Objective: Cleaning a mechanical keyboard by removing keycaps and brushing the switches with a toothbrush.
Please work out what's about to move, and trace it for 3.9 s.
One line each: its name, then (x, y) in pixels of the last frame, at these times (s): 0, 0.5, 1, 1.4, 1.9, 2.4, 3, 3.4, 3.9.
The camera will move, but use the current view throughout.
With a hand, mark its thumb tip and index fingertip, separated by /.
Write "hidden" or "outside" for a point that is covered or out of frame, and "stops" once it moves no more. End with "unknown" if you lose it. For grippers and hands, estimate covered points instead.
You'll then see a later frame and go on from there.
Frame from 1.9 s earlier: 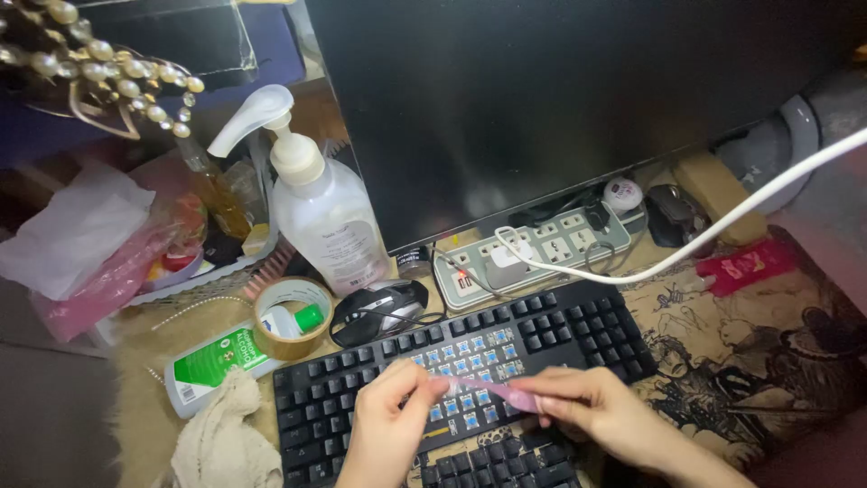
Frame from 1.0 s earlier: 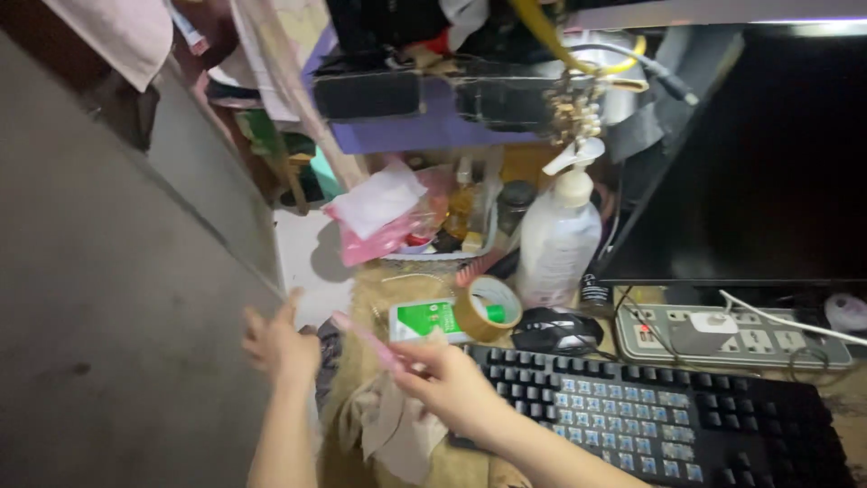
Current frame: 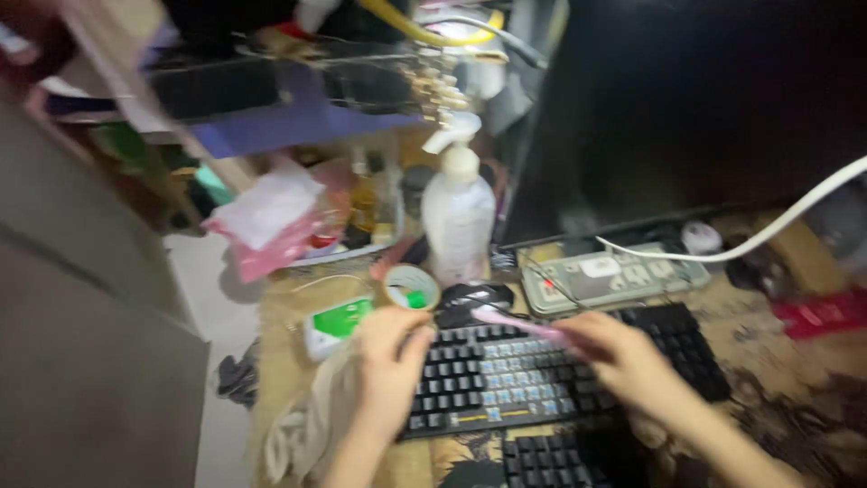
pink toothbrush: (536, 329) (575, 373) (617, 368) (618, 374) (591, 379) (555, 386) (539, 398) (524, 411) (526, 423)
left hand: (428, 335)/(422, 321) (483, 347)/(491, 326) (479, 352)/(490, 329) (479, 357)/(493, 333) (477, 360)/(491, 335) (473, 362)/(492, 333) (472, 360)/(489, 332) stops
right hand: (581, 359)/(553, 327) (627, 410)/(582, 362) (679, 406)/(625, 352) (683, 403)/(630, 358) (680, 420)/(624, 362) (630, 412)/(586, 370) (552, 468)/(550, 413) outside/(527, 431) outside/(525, 430)

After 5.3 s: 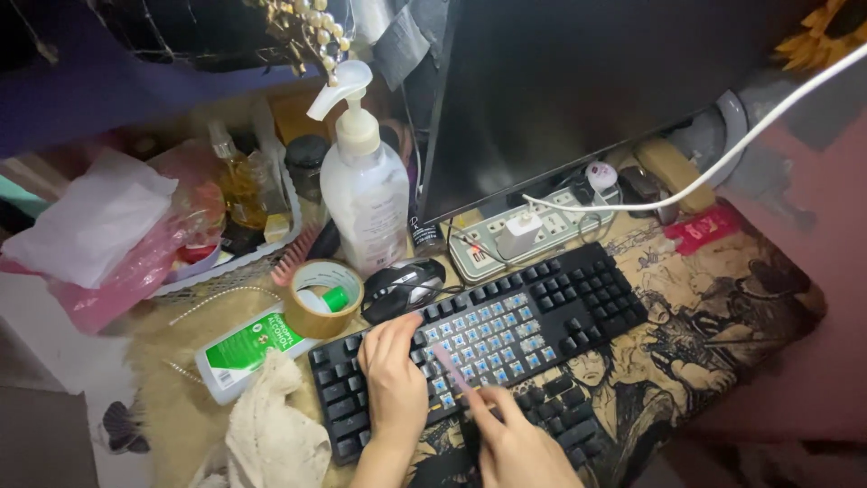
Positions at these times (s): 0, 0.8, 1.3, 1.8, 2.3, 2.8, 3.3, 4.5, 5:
pink toothbrush: (459, 381) (457, 368) (457, 356) (466, 358) (459, 356) (455, 365) (495, 343) (482, 360) (497, 335)
left hand: (403, 354)/(415, 320) (405, 353)/(415, 319) (404, 352)/(414, 318) (404, 354)/(415, 319) (405, 354)/(414, 318) (407, 351)/(416, 317) (426, 347)/(426, 316) stops
right hand: (486, 434)/(469, 386) (481, 428)/(464, 375) (487, 416)/(468, 360) (487, 412)/(470, 360) (489, 414)/(471, 367) (477, 425)/(461, 367) (517, 398)/(504, 346) (507, 413)/(491, 361) (520, 383)/(508, 344)

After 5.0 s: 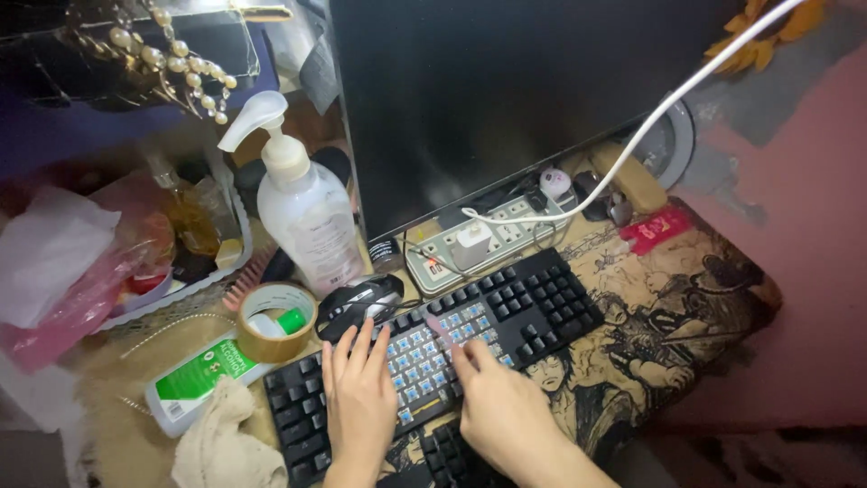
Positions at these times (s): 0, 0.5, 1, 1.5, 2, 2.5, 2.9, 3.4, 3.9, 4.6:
pink toothbrush: (451, 346) (464, 360) (471, 350) (472, 348) (492, 339) (500, 340) (520, 332) (528, 345) (538, 366) (540, 324)
right hand: (475, 393)/(464, 353) (489, 414)/(470, 363) (497, 408)/(479, 347) (499, 390)/(483, 353) (514, 385)/(493, 356) (516, 383)/(494, 353) (538, 378)/(516, 337) (546, 379)/(531, 343) (562, 406)/(542, 379) (613, 356)/(548, 321)

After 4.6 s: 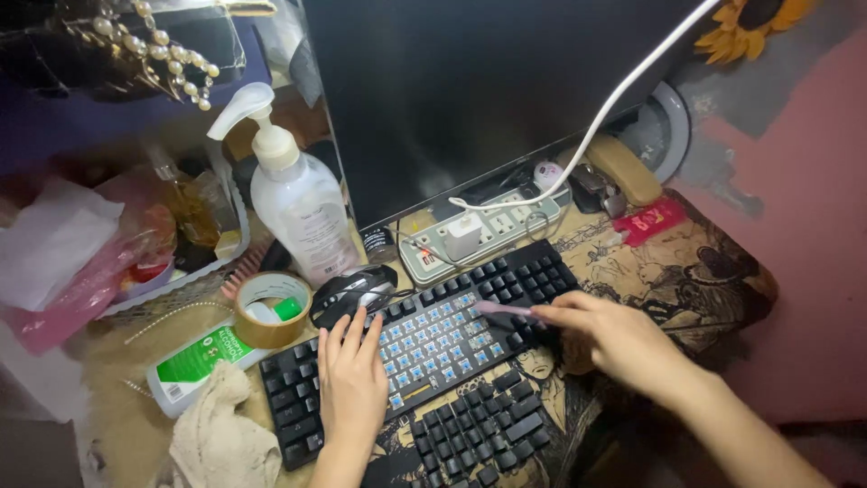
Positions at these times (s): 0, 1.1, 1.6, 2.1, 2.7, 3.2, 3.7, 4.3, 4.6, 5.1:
pink toothbrush: (526, 312) (484, 362) (482, 356) (476, 362) (474, 356) (479, 365) (459, 377) (454, 369) (468, 338) (460, 376)
right hand: (595, 343)/(533, 309) (514, 418)/(493, 359) (509, 408)/(489, 354) (506, 417)/(487, 369) (504, 406)/(483, 361) (509, 412)/(478, 371) (484, 431)/(466, 371) (483, 437)/(466, 371) (489, 410)/(465, 346) (489, 448)/(471, 378)

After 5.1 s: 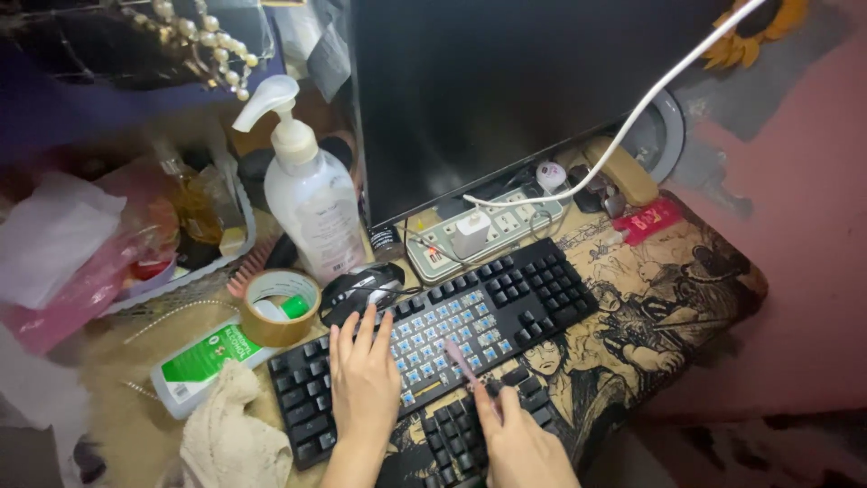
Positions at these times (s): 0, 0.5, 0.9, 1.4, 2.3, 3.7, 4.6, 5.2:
pink toothbrush: (470, 375) (466, 372) (456, 346) (479, 354) (491, 372) (459, 363) (464, 384) (435, 360)
right hand: (501, 446)/(481, 377) (494, 430)/(474, 372) (491, 403)/(466, 349) (514, 419)/(477, 355) (525, 427)/(493, 370) (490, 415)/(465, 355) (497, 443)/(471, 381) (467, 422)/(450, 368)

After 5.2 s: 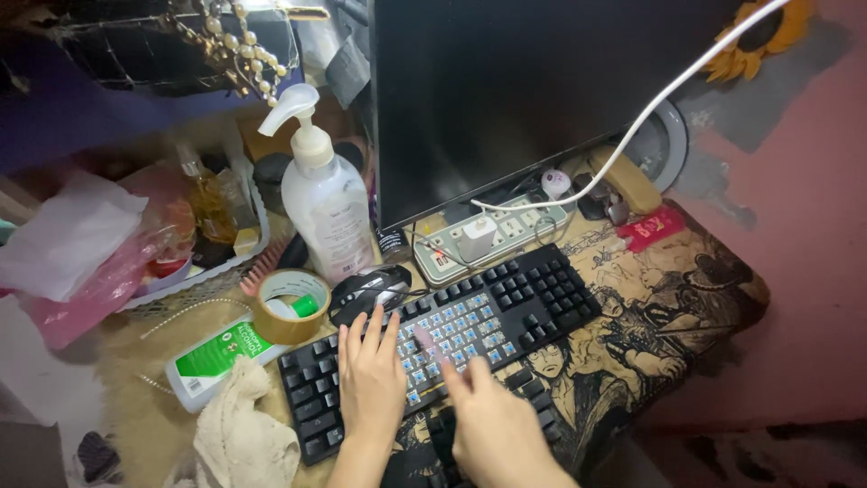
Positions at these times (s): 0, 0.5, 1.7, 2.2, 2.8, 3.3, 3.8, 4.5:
pink toothbrush: (440, 358) (433, 363) (447, 350) (439, 369) (438, 369) (448, 351) (451, 339) (447, 354)
right hand: (472, 419)/(455, 366) (467, 419)/(448, 366) (482, 410)/(452, 351) (469, 423)/(449, 367) (466, 447)/(449, 372) (481, 416)/(456, 362) (492, 400)/(456, 340) (512, 373)/(459, 348)

